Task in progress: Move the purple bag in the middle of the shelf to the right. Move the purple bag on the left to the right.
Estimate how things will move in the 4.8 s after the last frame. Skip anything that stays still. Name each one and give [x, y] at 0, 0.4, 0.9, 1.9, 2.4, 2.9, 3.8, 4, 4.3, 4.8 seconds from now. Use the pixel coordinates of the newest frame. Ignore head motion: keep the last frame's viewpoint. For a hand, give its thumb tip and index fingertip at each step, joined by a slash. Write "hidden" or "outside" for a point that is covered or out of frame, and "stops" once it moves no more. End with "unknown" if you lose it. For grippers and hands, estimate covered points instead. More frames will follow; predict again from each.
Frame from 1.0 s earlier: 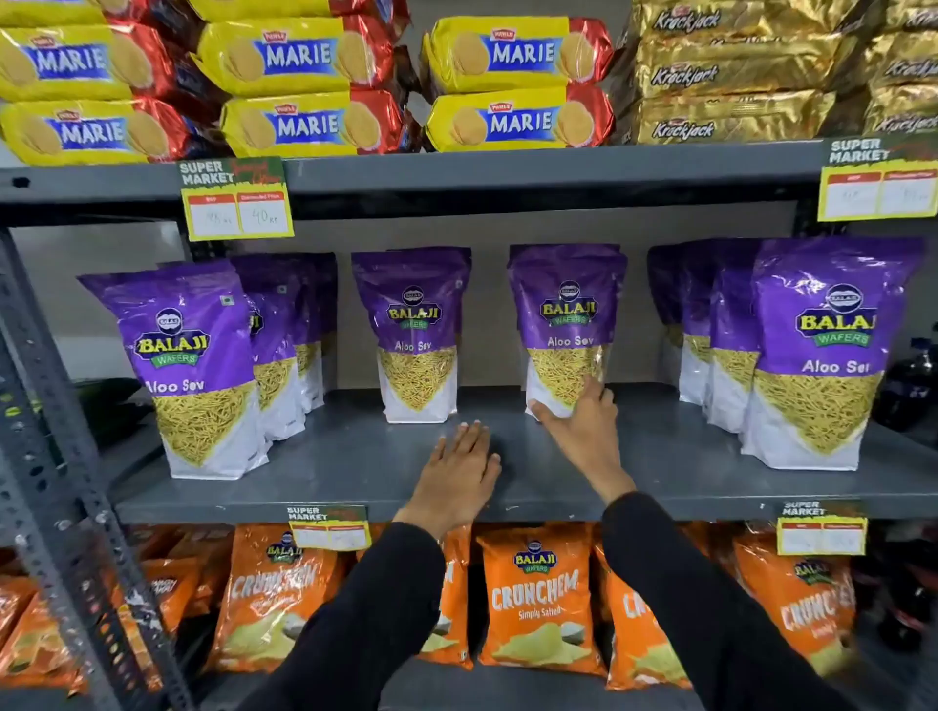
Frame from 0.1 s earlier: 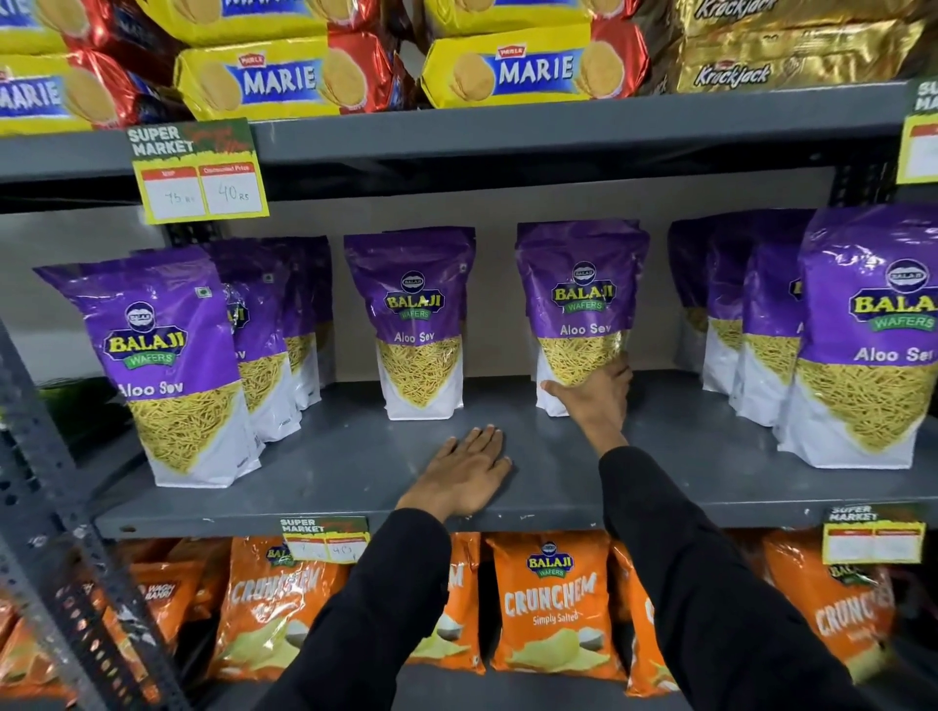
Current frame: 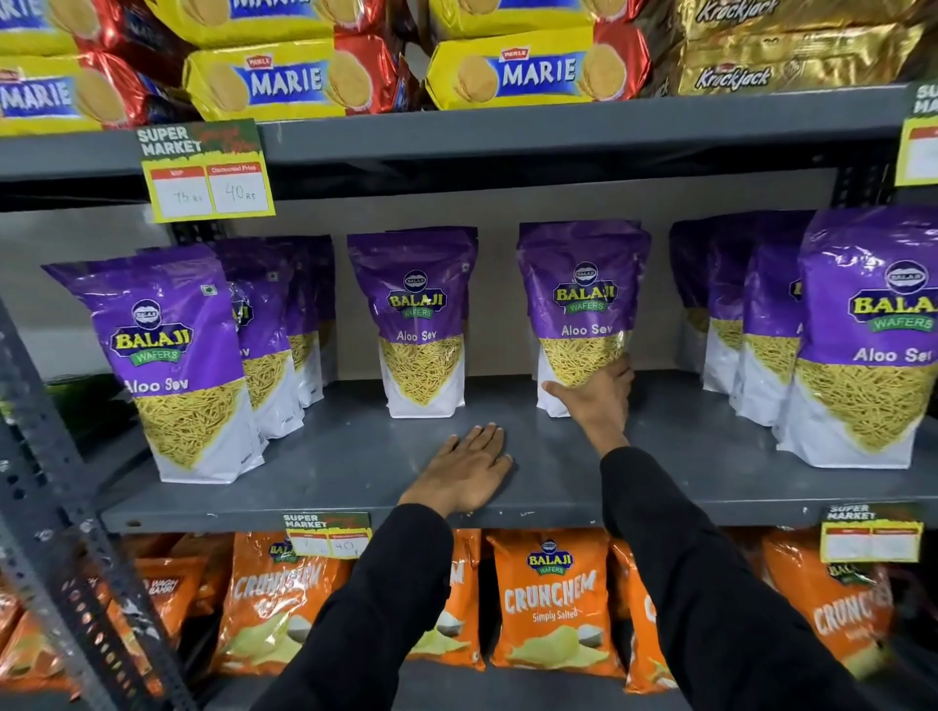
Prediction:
purple Aloo Sev bag: [583, 325] [590, 337] [614, 348] [619, 349] stops
purple Aloo Sev bag: [418, 325] [418, 325] [418, 325] [418, 325] [418, 325] [418, 325] [414, 322] [410, 329] [398, 345] [387, 371]
left hand: [506, 454]/[499, 424] [503, 453]/[496, 425] [506, 457]/[497, 428] [506, 456]/[499, 427] [506, 454]/[498, 426] [436, 453]/[428, 429] [344, 453]/[343, 428] [344, 454]/[343, 429] [341, 454]/[341, 429] [338, 458]/[340, 436]
right hand: [543, 388]/[625, 360] [546, 405]/[629, 372] [566, 432]/[664, 391] [570, 434]/[676, 400] [569, 432]/[674, 398] [517, 462]/[549, 428] [379, 394]/[464, 364] [373, 402]/[449, 373] [356, 423]/[444, 387] [342, 463]/[448, 414]

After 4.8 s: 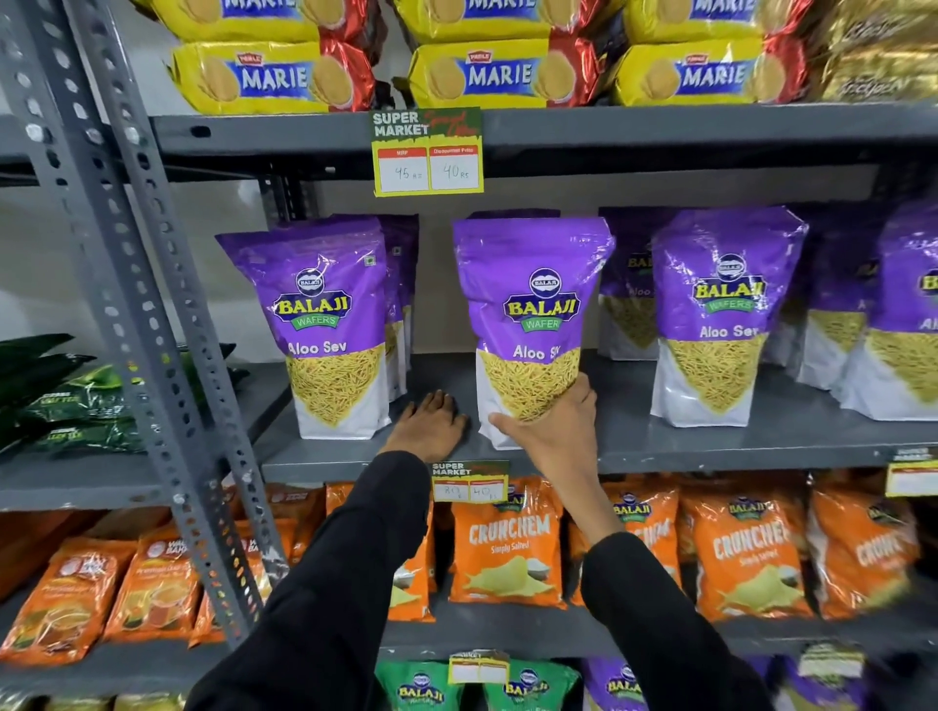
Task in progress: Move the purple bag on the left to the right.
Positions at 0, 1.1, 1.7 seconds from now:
right hand: [489, 416]/[573, 374] [481, 399]/[559, 367] [482, 393]/[560, 362]

